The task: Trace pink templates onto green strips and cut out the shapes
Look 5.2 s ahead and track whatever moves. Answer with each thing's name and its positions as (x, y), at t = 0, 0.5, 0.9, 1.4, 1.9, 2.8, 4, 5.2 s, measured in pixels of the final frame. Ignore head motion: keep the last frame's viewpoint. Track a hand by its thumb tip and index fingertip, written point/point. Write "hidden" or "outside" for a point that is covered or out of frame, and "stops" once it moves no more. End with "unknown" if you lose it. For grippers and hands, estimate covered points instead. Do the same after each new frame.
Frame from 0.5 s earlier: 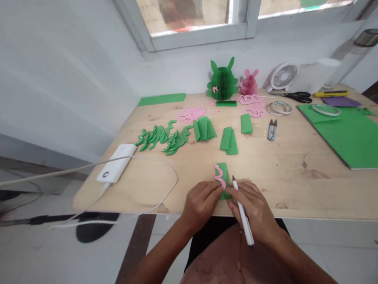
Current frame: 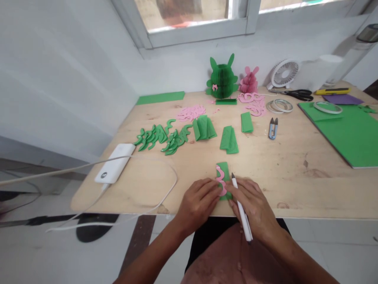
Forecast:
white marker pen: (242, 208) (241, 207) (241, 206) (241, 206) (241, 206) (242, 207) (238, 202) (239, 200)
pink wavy paper template: (221, 181) (219, 178) (219, 179) (220, 179) (219, 178) (216, 179) (212, 182) (211, 182)
left hand: (217, 197)/(225, 192) (216, 194)/(222, 186) (218, 196)/(224, 185) (220, 195)/(225, 184) (220, 195)/(224, 184) (222, 195)/(225, 183) (215, 189)/(222, 174) (217, 187)/(221, 173)

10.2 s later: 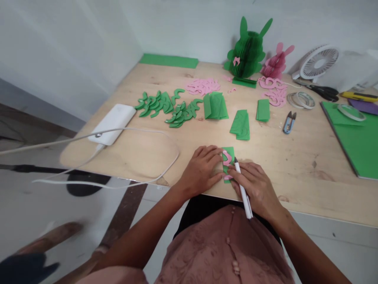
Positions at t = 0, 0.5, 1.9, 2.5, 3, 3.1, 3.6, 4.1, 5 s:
left hand: (223, 174)/(225, 161) (224, 174)/(225, 162) (223, 175)/(227, 162) (218, 174)/(225, 165) (218, 177)/(225, 170) (219, 180)/(226, 173) (219, 183)/(229, 176) stops

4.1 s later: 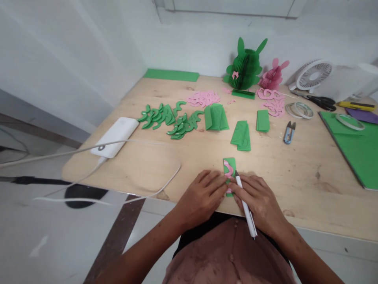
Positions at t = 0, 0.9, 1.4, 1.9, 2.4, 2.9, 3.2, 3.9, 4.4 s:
left hand: (222, 196)/(231, 189) (221, 196)/(229, 190) (218, 192)/(225, 189) (218, 184)/(227, 177) (219, 186)/(232, 177) (218, 187)/(231, 179) (218, 187)/(229, 178) (220, 189)/(229, 177) (220, 189)/(228, 178)

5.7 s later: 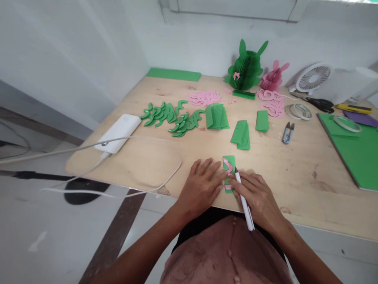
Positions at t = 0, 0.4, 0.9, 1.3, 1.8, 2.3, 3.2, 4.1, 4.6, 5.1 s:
left hand: (220, 185)/(228, 175) (220, 185)/(228, 176) (221, 185)/(228, 175) (222, 184)/(227, 176) (221, 184)/(228, 175) (221, 185)/(227, 176) (224, 188)/(228, 175) stops

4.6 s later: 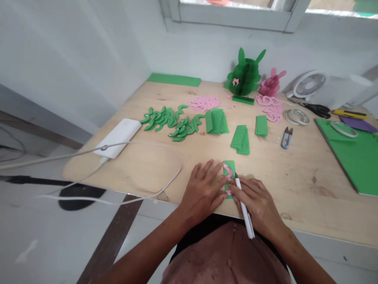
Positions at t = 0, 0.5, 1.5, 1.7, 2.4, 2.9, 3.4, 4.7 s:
white marker pen: (245, 207) (244, 207) (244, 207) (244, 207) (252, 198) (243, 201) (244, 202) (238, 202)
right hand: (236, 196)/(226, 189) (236, 196)/(226, 189) (236, 197)/(226, 187) (236, 196)/(225, 187) (239, 188)/(229, 175) (237, 191)/(225, 180) (236, 191)/(225, 180) (231, 193)/(224, 187)

